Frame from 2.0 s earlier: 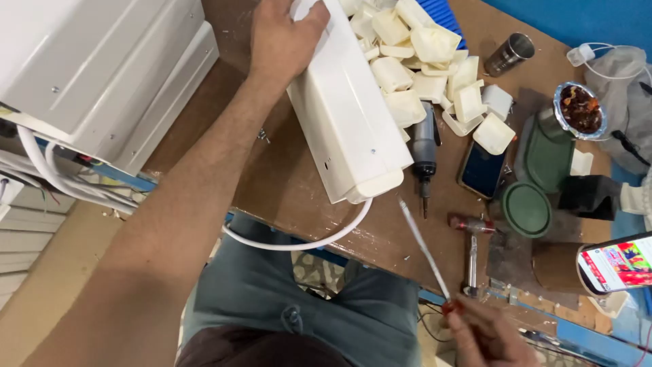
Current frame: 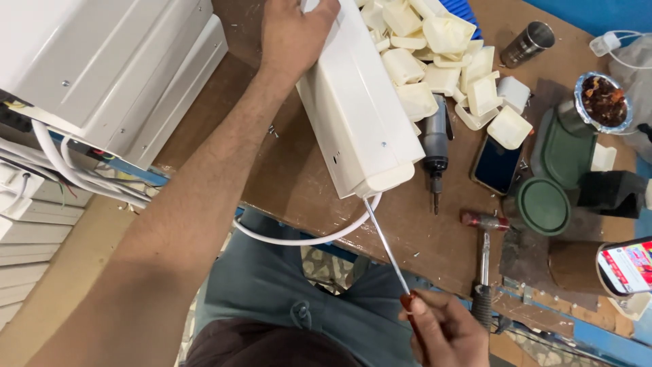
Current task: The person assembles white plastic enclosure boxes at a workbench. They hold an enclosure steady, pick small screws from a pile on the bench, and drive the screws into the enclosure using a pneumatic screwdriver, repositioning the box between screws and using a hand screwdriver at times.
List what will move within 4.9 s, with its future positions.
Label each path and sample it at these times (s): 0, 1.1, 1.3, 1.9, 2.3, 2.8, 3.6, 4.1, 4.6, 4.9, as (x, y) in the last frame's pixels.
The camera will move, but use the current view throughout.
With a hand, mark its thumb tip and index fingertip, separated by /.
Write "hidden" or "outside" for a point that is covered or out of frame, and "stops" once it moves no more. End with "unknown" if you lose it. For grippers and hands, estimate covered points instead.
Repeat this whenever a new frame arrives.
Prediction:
white enclosure box with cream terminal cover: (357, 100) (371, 103) (385, 115) (320, 110) (318, 107) (319, 104) (294, 153) outside outside outside
red-handled screwdriver: (403, 285) (409, 275) (414, 283) (474, 259) (447, 257) stops
left hand: (333, 0)/outside (351, 5)/outside (411, 61)/outside (332, 100)/(254, 45) (335, 120)/(252, 61) (341, 117)/(263, 61) (258, 199)/(214, 107) outside outside (7, 168)/(27, 150)
right hand: (418, 304)/(419, 296) (430, 288)/(419, 294) (430, 282)/(417, 287) (473, 278)/(487, 258) (377, 226)/(392, 203) (339, 205)/(350, 197) unknown

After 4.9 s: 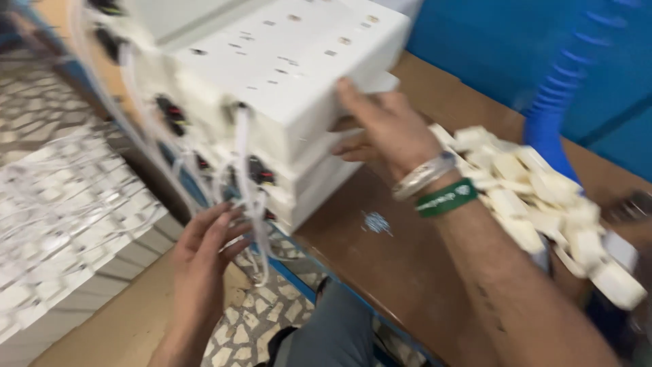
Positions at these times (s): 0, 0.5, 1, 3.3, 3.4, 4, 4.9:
white enclosure box with black terminal block: hidden hidden hidden (424, 57) (453, 47) outside hidden
pile of cream plastic covers: (530, 199) (530, 199) (530, 199) (530, 199) (530, 199) (502, 195) (528, 214)
left hand: (220, 221)/(225, 208) (373, 359)/(371, 354) (417, 345)/(415, 338) unknown
right hand: (351, 87)/(347, 95) (428, 336)/(423, 327) (444, 329)/(441, 321) (454, 45)/(452, 48) (494, 41)/(486, 39) outside unknown

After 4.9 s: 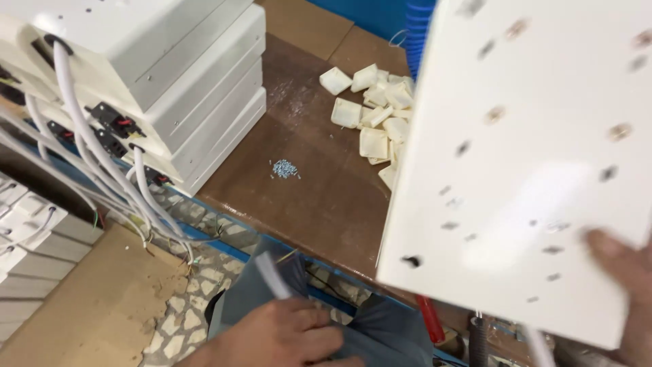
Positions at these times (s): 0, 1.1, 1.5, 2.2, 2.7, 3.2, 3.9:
white enclosure box with black terminal block: hidden (408, 213) (391, 205) (385, 214) (392, 222) (392, 231) (373, 229)
red-handled screwdriver: (430, 318) (430, 318) (454, 291) (486, 235) (454, 212) (446, 211) (435, 210)
pile of cream plastic covers: (379, 112) (379, 112) (379, 112) (379, 112) (379, 112) (442, 104) (412, 66)
left hand: (327, 365)/(348, 352) (323, 210)/(321, 188) (352, 175)/(358, 124) (352, 218)/(347, 168) (353, 226)/(343, 160) (345, 220)/(337, 164) (322, 224)/(325, 174)

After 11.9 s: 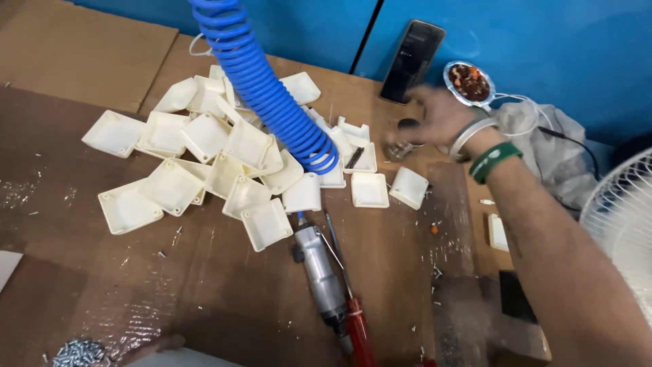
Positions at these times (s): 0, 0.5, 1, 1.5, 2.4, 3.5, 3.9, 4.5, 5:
white enclosure box with black terminal block: hidden hidden hidden (228, 358) (235, 364) outside outside outside outside
red-faced mallet with metal shaft: hidden outside outside outside (445, 263) (443, 281) (443, 281) (443, 281) (447, 266)
pneumatic screwdriver with blue coiled hose: (321, 275) (321, 275) (321, 275) (321, 275) (321, 275) (393, 282) (387, 274) stops
small steel cup: (403, 140) (412, 108) stops
right hand: (395, 125)/(415, 89) (409, 128)/(426, 86) (412, 347)/(433, 310) (396, 360)/(409, 332) (438, 317)/(460, 299) (398, 327)/(425, 298) outside outside (443, 291)/(469, 286)

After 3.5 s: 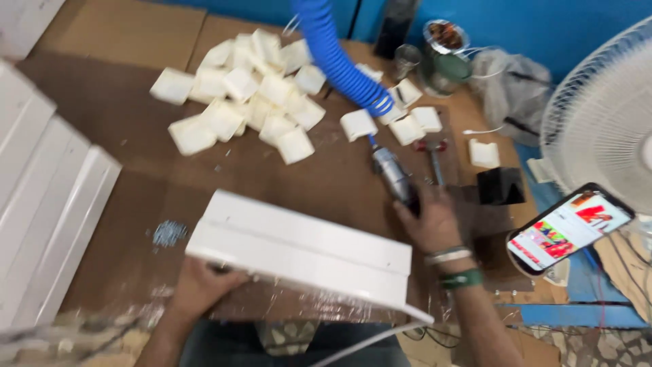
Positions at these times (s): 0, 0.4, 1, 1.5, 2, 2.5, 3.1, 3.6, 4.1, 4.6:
white enclosure box with black terminal block: (301, 253) (302, 256) (295, 250) (284, 247) (284, 249) (284, 252) (293, 256) (278, 250) (284, 249) (285, 251)
red-faced mallet with metal shaft: (437, 171) (437, 171) (437, 171) (437, 171) (467, 247) (439, 292) (464, 250) (428, 164) (426, 287) hidden
left hand: (247, 275)/(237, 249) (257, 280)/(228, 222) (300, 302)/(247, 194) (326, 290)/(306, 212) (348, 295)/(312, 220) (350, 303)/(323, 222) (346, 300)/(305, 218) (333, 295)/(289, 222) (340, 297)/(290, 215) (327, 293)/(282, 219)
right hand: (400, 205)/(418, 181) (368, 266)/(381, 234) (410, 226)/(385, 214) (434, 188)/(455, 184) (445, 270)/(441, 280) (405, 321)/(393, 314) (441, 282)/(443, 271) (427, 243)/(413, 230) (420, 315)/(399, 328) unknown

